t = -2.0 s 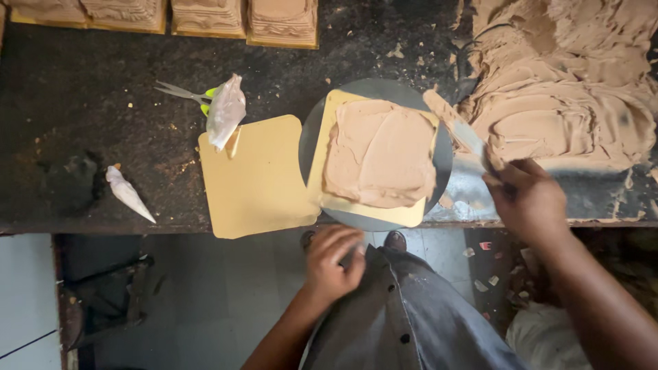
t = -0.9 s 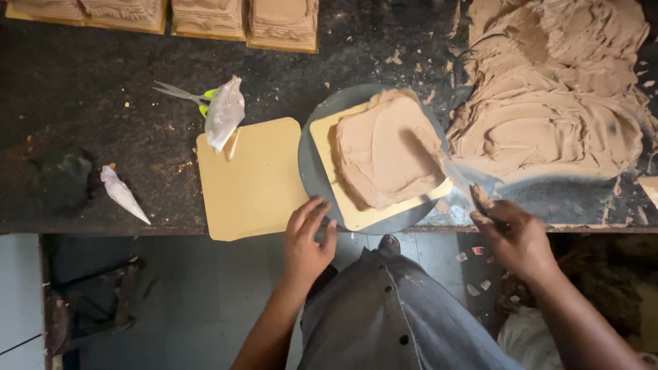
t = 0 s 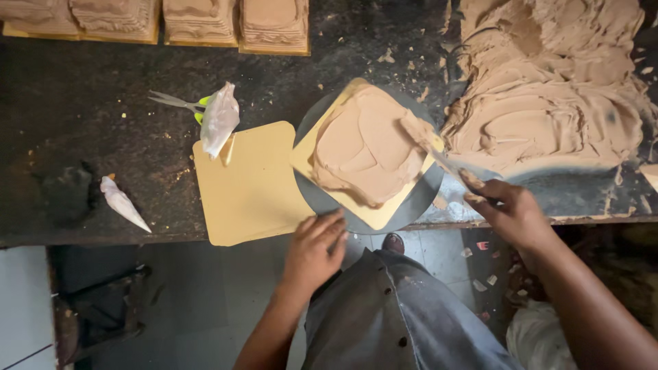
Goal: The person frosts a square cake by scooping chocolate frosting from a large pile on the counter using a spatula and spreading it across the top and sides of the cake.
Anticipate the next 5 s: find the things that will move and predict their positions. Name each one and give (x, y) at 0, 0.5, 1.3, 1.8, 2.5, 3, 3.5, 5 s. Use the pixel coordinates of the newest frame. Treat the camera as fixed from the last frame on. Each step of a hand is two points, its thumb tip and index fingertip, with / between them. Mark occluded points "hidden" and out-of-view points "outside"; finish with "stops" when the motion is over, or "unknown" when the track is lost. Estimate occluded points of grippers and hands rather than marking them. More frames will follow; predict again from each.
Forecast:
long metal icing spatula: (444, 161) (452, 150) (551, 198) (517, 210) (467, 169) (517, 166) (481, 160) (509, 206)
square frosted cake on gold board: (368, 149) (372, 155) (355, 161) (330, 149) (328, 156) (334, 144) stops
round grey cake turntable: (368, 159) (372, 160) (353, 160) (334, 149) (334, 157) (337, 147) stops
left hand: (344, 233)/(342, 223) (351, 239)/(351, 226) (319, 225)/(317, 220) (333, 217)/(328, 209) (343, 226)/(338, 226) (344, 219)/(338, 217) (337, 219)/(330, 211) (454, 265)/(455, 259)
right hand: (468, 202)/(471, 196) (472, 186)/(478, 175) (521, 227)/(529, 224) (526, 241)/(526, 233) (492, 178)/(483, 169) (546, 189)/(539, 181) (485, 190)/(491, 171) (505, 244)/(505, 230)

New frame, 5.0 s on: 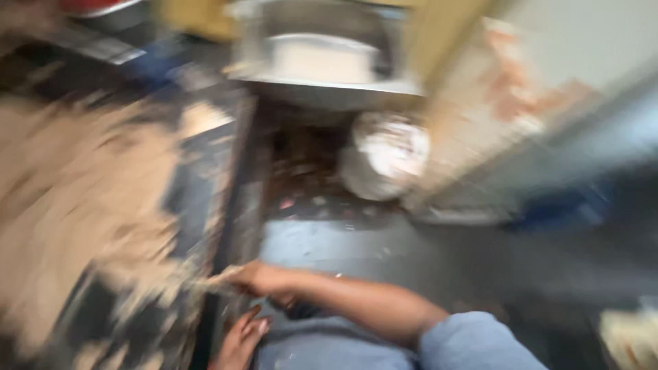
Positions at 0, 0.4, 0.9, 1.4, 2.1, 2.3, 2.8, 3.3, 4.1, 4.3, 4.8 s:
long metal icing spatula: (190, 283) (286, 243) (225, 357) (147, 298) (164, 264) (155, 323) outside outside outside outside outside
left hand: (260, 322)/(259, 309) (288, 281)/(284, 280) outside (216, 339)/(207, 338) outside outside outside outside outside outside outside
right hand: (234, 290)/(220, 286) (285, 284)/(283, 280) (221, 230)/(206, 196) (159, 318)/(142, 298) (183, 253)/(185, 254) (164, 312)/(172, 315) outside outside outside outside outside

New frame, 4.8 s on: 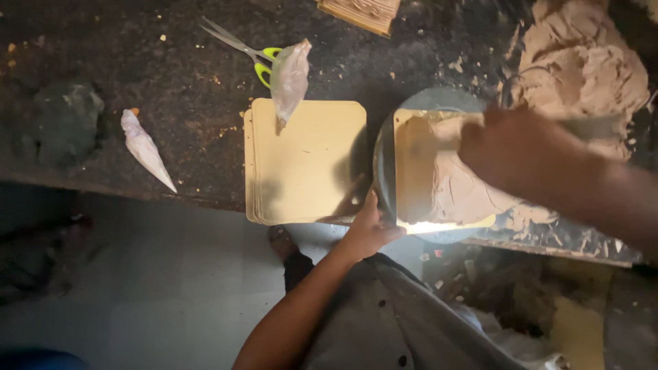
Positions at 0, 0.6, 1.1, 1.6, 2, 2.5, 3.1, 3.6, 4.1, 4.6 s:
long metal icing spatula: (509, 137) (500, 192) (587, 202) (517, 230) (528, 220) (562, 171) (513, 168) (526, 148) (524, 170) (531, 202)
square frosted cake on gold board: (452, 170) (446, 163) (618, 185) outside outside (510, 196) (469, 172) (482, 171) (476, 167) (487, 177)
round grey cake turntable: (444, 165) (437, 161) (620, 184) outside outside (501, 195) (462, 173) (475, 173) (469, 169) (477, 179)
left hand: (404, 233)/(381, 182) (400, 227)/(374, 185) (394, 229)/(371, 199) (431, 254)/(390, 199) (430, 236)/(389, 189) (442, 228)/(390, 178) (422, 230)/(392, 166) (419, 233)/(393, 161) (418, 232)/(392, 161) (412, 231)/(393, 158)
right hand: (506, 164)/(498, 148) (485, 200)/(478, 191) (579, 206)/(588, 218) (524, 239)/(522, 242) (538, 237)/(526, 237) (558, 196)/(562, 193) (511, 185)/(491, 171) (513, 174)/(503, 162) (513, 179)/(485, 170) (516, 214)/(509, 204)

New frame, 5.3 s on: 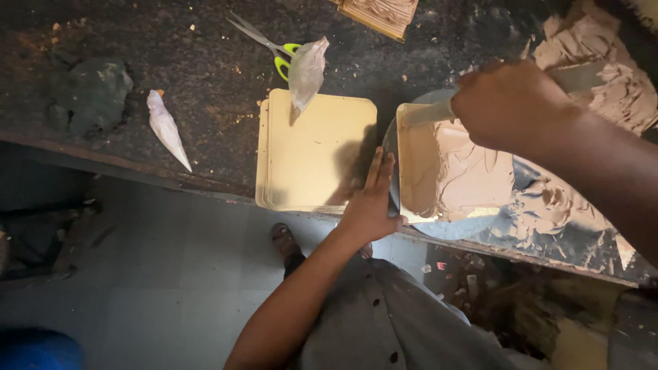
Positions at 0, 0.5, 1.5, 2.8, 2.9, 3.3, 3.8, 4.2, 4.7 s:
long metal icing spatula: (504, 96) (508, 184) (564, 251) (538, 136) (524, 128) (516, 159) (547, 70) (526, 142) (527, 170)
square frosted cake on gold board: (455, 161) (460, 163) (443, 153) (462, 163) (461, 165) (464, 163) stops
left hand: (403, 222)/(388, 152) (399, 218)/(390, 148) (425, 236)/(397, 193) (435, 226)/(391, 171) (433, 226)/(392, 171) (424, 227)/(393, 164) (420, 225)/(393, 162) (417, 225)/(391, 162) (411, 224)/(392, 160)
right hand: (482, 119)/(483, 118) (492, 184)/(484, 174) (565, 264)/(565, 264) (522, 150)/(526, 151) (501, 157)/(499, 157) (508, 185)/(494, 174) (504, 109)/(504, 106) (500, 171)/(498, 164) (499, 192)/(434, 178)

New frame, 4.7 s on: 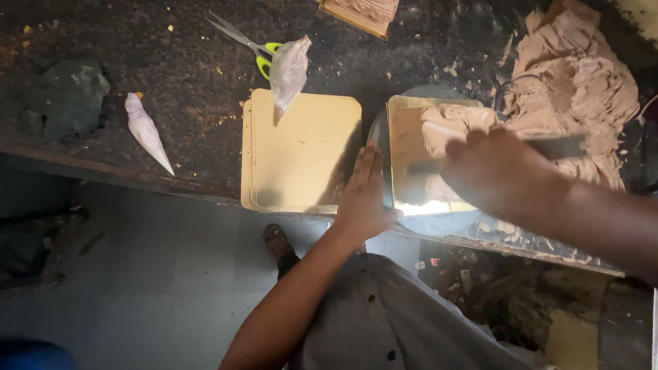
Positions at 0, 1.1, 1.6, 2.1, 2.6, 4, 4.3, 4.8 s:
long metal icing spatula: (496, 157) (496, 134) (495, 175) (513, 94) (500, 144) (526, 242) (524, 223) (493, 208)
square frosted cake on gold board: (446, 154) (445, 155) (451, 156) (450, 153) (448, 158) (435, 169) (423, 169) (455, 159)
round grey cake turntable: (436, 160) (437, 164) (440, 164) (439, 160) (441, 166) (431, 169) (420, 169) (447, 161)
left hand: (397, 213)/(377, 153) (396, 212)/(379, 151) (396, 210)/(380, 148) (395, 208)/(379, 149) (393, 208)/(379, 145) (402, 230)/(373, 174) (396, 229)/(365, 174) (408, 223)/(372, 168)
right hand: (471, 178)/(414, 167) (481, 171)/(474, 162) (480, 189)/(431, 179) (471, 125)/(473, 118) (483, 169)/(468, 165) (546, 250)/(545, 254) (529, 241)/(530, 237) (511, 234)/(510, 233)

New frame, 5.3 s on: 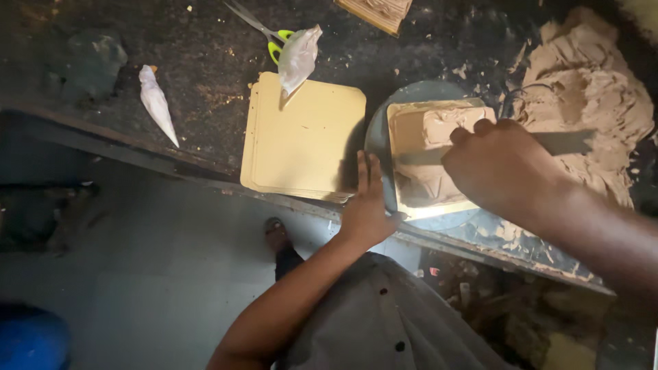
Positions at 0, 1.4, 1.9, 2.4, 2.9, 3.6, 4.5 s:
long metal icing spatula: (493, 150) (493, 158) (491, 168) (482, 168) (481, 119) (505, 194) (584, 149)
left hand: (400, 215)/(370, 154) (397, 208)/(375, 140) (383, 199)/(358, 148) (379, 195)/(373, 171) (375, 191)/(363, 169) (399, 224)/(390, 201) (379, 205)/(374, 192)
right hand: (477, 173)/(468, 166) (476, 175)/(457, 163) (479, 175)/(445, 170) (463, 191)/(448, 184) (463, 145)/(458, 134) (488, 201)/(483, 193) (588, 154)/(598, 157)

